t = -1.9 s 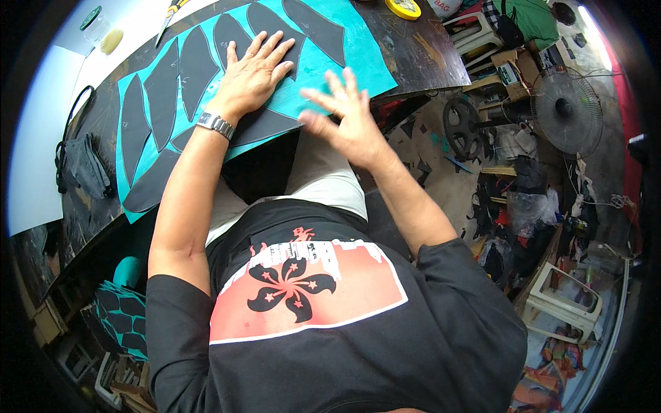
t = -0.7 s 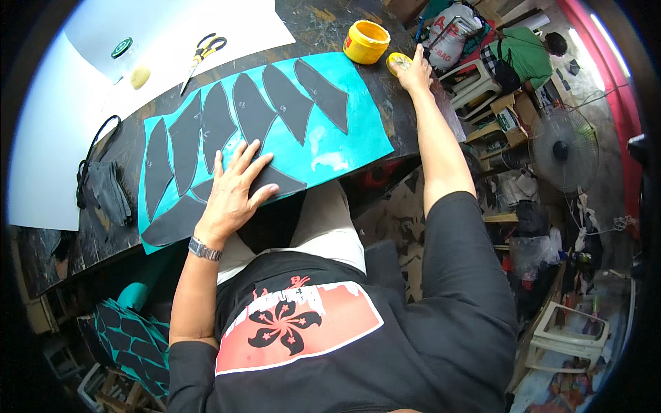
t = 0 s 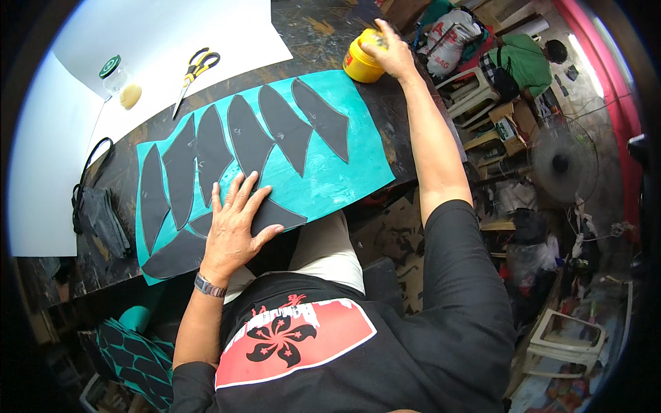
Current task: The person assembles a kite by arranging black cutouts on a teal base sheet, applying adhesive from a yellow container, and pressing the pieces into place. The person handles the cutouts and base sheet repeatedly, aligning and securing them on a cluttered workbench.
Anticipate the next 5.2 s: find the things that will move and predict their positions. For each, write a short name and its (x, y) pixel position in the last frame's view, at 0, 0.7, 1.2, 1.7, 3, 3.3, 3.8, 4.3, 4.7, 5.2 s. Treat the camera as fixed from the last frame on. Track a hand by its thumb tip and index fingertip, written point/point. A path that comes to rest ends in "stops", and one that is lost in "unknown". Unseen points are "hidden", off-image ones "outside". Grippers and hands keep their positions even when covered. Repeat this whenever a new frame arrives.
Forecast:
yellow container lid: (372, 41) (377, 47) (351, 56) stops
black cutout: hidden hidden hidden (93, 208) (315, 190) (337, 186) (328, 189) stops
left hand: (282, 228)/(267, 188) (198, 209)/(188, 192) (111, 216)/(99, 219) (105, 214)/(101, 208) (287, 162)/(285, 146) (296, 174)/(297, 163) (283, 181)/(282, 165) (282, 183)/(280, 157) stops
right hand: (364, 43)/(380, 20) (367, 39)/(402, 10) (146, 167)/(132, 127) (108, 191)/(98, 157) (349, 193)/(342, 148) (362, 170)/(367, 140) (361, 168)/(374, 136) stops

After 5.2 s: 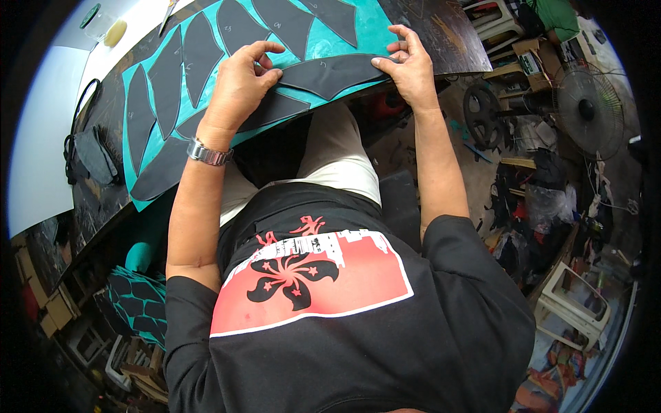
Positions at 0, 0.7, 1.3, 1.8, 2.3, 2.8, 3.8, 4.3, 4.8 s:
black cutout: (328, 75) (328, 76) (332, 72) (335, 71) (340, 71) (349, 73) (337, 77) stops
left hand: (278, 73)/(281, 50) (273, 75)/(274, 45) (336, 124)/(331, 75) (380, 110)/(378, 62) (346, 135)/(346, 76) (287, 144)/(296, 85) (101, 179)/(83, 178) (100, 168)/(81, 168) (101, 155)/(100, 153)
right hand: (371, 63)/(388, 29) (371, 63)/(387, 28) (327, 107)/(336, 60) (377, 83)/(395, 48) (341, 96)/(353, 57) (301, 124)/(310, 73) (93, 167)/(65, 137) (96, 157)/(77, 137) (97, 127)/(87, 103)

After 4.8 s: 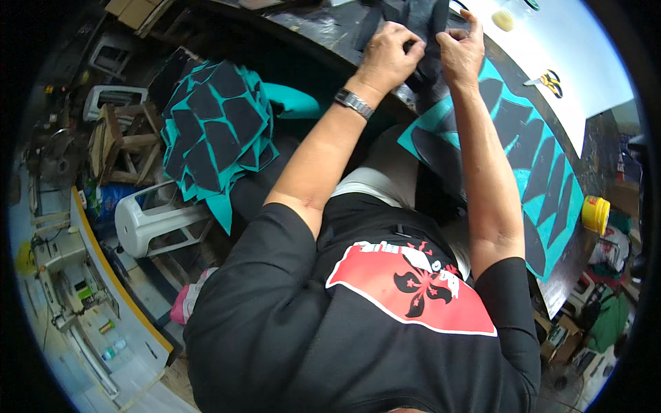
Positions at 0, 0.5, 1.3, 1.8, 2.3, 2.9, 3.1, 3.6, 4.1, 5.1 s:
black cutout: (436, 26) (577, 147) (560, 222) (587, 247) (574, 214) (564, 212) (565, 215) stops
left hand: (420, 44)/(417, 39) (396, 36)/(395, 30) (566, 204)/(560, 196) (580, 207)/(563, 196) (581, 209)/(580, 203) (569, 197)/(576, 181) (571, 199)/(579, 183) (571, 202)/(579, 187) (569, 199)/(574, 187) (568, 204)/(573, 192)
right hand: (443, 33)/(460, 14) (585, 163)/(599, 145) (564, 226)/(579, 224) (596, 252)/(612, 251) (570, 224)/(584, 224) (559, 232)/(575, 238) (560, 235)/(575, 243) stops

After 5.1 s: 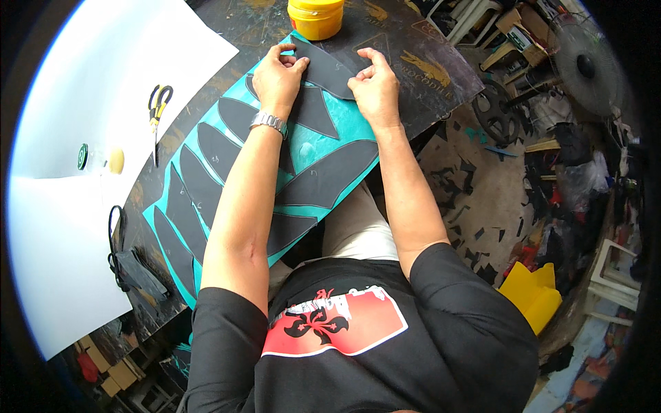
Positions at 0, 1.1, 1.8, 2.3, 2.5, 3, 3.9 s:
teal base sheet: (258, 170) (258, 170) (258, 170) (261, 175) (261, 173) (265, 173) (271, 183)
black cutout: (323, 69) (332, 64) (344, 68) (348, 57) (347, 55) (375, 69) (499, 101)
left hand: (306, 61)/(292, 49) (286, 49)/(276, 43) (300, 61)/(270, 34) (259, 38)/(259, 36) (241, 44)/(242, 37) (278, 49)/(280, 43) (302, 45)/(291, 28)
right hand: (352, 80)/(359, 52) (348, 79)/(361, 46) (348, 96)/(360, 63) (360, 91)/(384, 53) (355, 103)/(370, 54) (364, 88)/(384, 38) (518, 85)/(554, 61)

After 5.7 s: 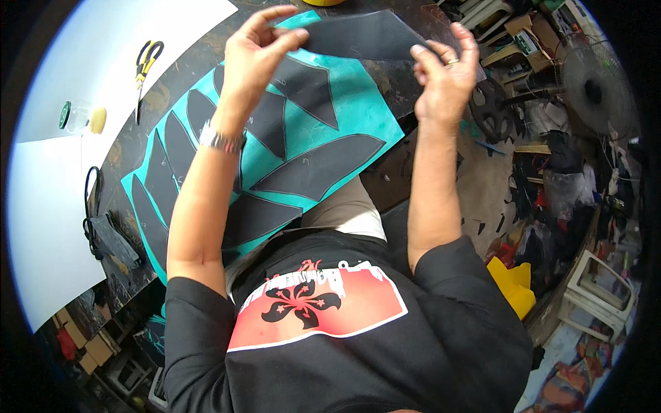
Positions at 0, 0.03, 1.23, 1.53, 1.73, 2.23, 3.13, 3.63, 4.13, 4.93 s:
teal base sheet: (253, 145) (253, 145) (253, 145) (251, 141) (258, 158) (257, 158) (258, 156) (247, 157) (248, 155) (191, 203)
black cutout: (367, 36) (371, 40) (399, 58) (388, 64) (388, 64) (388, 64) (388, 64) (388, 64) (388, 64) hidden
black cutout: (308, 90) (308, 90) (308, 90) (308, 90) (308, 90) (293, 90) (294, 94) (306, 100) (455, 93) (268, 95)
left hand: (298, 36)/(290, 11) (305, 50)/(301, 24) (305, 88)/(303, 70) (243, 49)/(235, 38) (250, 48)/(250, 48) (241, 43)/(251, 46) (259, 44)/(257, 40) (272, 61)/(264, 34) (261, 64)/(257, 36) (312, 166)/(259, 88)
right hand: (404, 51)/(441, 28) (415, 47)/(453, 22) (428, 41)/(438, 10) (318, 41)/outside (245, 70)/(256, 16) (242, 56)/(248, 11) (296, 62)/(321, 4) (290, 54)/(307, 16) (484, 75)/(528, 49) (273, 49)/outside

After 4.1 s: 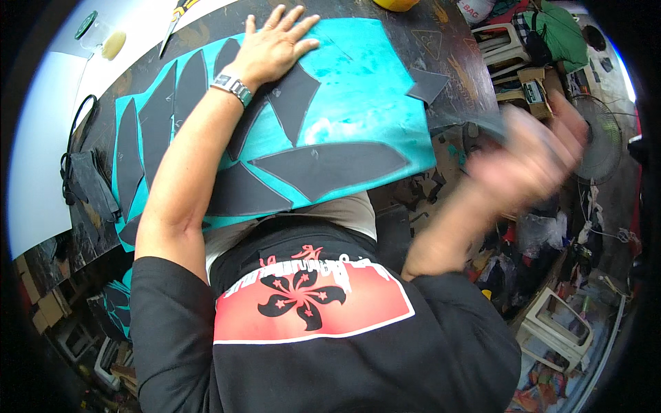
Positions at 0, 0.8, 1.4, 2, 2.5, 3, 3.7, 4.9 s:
teal base sheet: (268, 129) (253, 153) stops
black cutout: (427, 85) hidden hidden (423, 91) (416, 85) (448, 95) (356, 122) (316, 79)
black cutout: (496, 129) (375, 82) (369, 91) (193, 74) (162, 97) stops
left hand: (308, 43)/(313, 16) (365, 155)/(334, 63) (325, 112)/(329, 101) (175, 67)/(172, 48) (351, 158)/(350, 99) (321, 191)/(330, 116) (251, 104)/(295, 74) (298, 121)/(287, 84)
right hand: (526, 124)/(561, 116) (393, 36)/outside (375, 51)/(388, 3) (440, 84)/(465, 64) (433, 79)/(443, 50) (501, 70)/(516, 42) (395, 44)/outside (338, 30)/outside

